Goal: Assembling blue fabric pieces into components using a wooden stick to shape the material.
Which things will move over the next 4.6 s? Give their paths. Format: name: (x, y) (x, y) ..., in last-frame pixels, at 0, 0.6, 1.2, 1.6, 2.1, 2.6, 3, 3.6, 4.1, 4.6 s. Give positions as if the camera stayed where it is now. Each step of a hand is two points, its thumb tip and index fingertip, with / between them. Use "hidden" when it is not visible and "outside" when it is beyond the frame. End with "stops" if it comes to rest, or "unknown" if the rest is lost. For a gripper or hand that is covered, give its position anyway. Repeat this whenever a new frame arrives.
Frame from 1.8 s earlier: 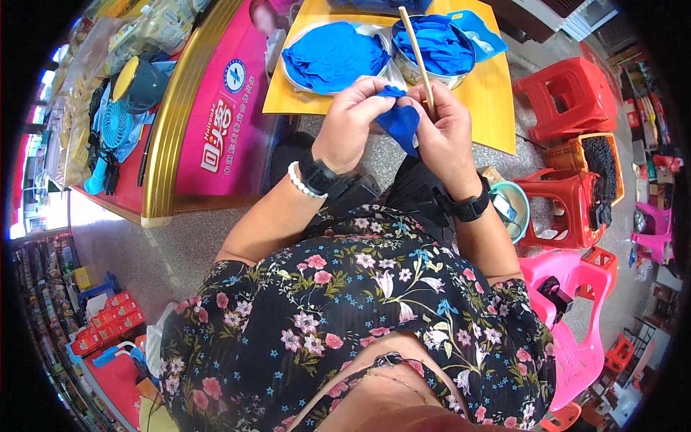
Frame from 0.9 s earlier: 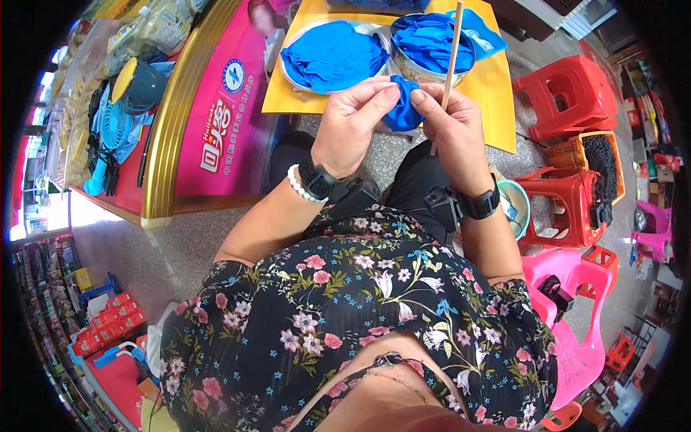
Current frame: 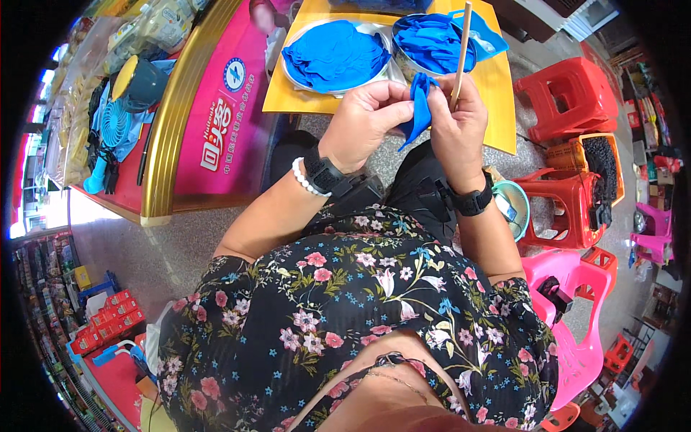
blue fabric piece: (419, 109) (400, 104) (396, 103) (409, 110) (418, 101) (408, 96) (403, 97) (406, 86) (407, 91) (396, 94)
wooden stick: (460, 71) (457, 83) (440, 81) (452, 79) (450, 78) (456, 81) (442, 75) (454, 77) (447, 75) (438, 78)
left hand: (412, 104)/(418, 101) (396, 101)/(401, 92) (390, 90)/(389, 97) (395, 92)/(402, 99) (396, 109)/(407, 98) (393, 90)/(394, 88) (390, 86)/(386, 88) (408, 97)/(404, 92) (403, 97)/(395, 91) (391, 94)/(384, 86)
right hand: (429, 88)/(433, 92) (429, 93)/(422, 93) (417, 103)/(411, 99) (415, 97)/(413, 91) (420, 91)/(416, 94) (424, 92)/(420, 96) (403, 103)/(411, 97) (424, 89)/(420, 97) (413, 98)/(416, 92) (399, 112)/(403, 110)

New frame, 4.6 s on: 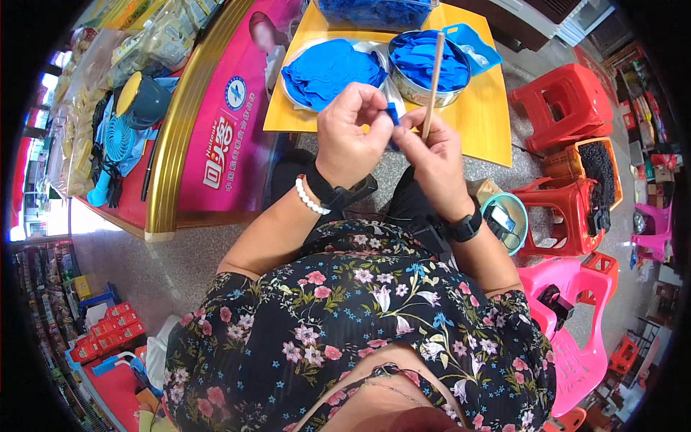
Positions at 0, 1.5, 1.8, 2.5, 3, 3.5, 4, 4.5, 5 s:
blue fabric piece: (393, 114) (413, 120) (396, 96) (400, 109) (394, 108) (390, 130) (404, 132) (408, 108) (392, 115)
wooden stick: (433, 97) (458, 92) (453, 90) (447, 93) (462, 89) (443, 98) (455, 99) (452, 97) (420, 103)
left hand: (388, 114)/(380, 107) (405, 136)/(410, 137) (389, 109)/(398, 107) (379, 96)/(402, 95) (402, 118)/(405, 114) (391, 120)/(389, 121) (398, 138)/(415, 131) (403, 124)/(412, 118) (396, 118)/(401, 116)
right hand: (396, 133)/(399, 131) (427, 104)/(422, 97) (413, 114)/(412, 108) (409, 119)/(407, 115) (421, 112)/(423, 100) (413, 128)/(419, 131) (435, 117)/(431, 120) (417, 119)/(420, 122) (390, 132)/(393, 126)

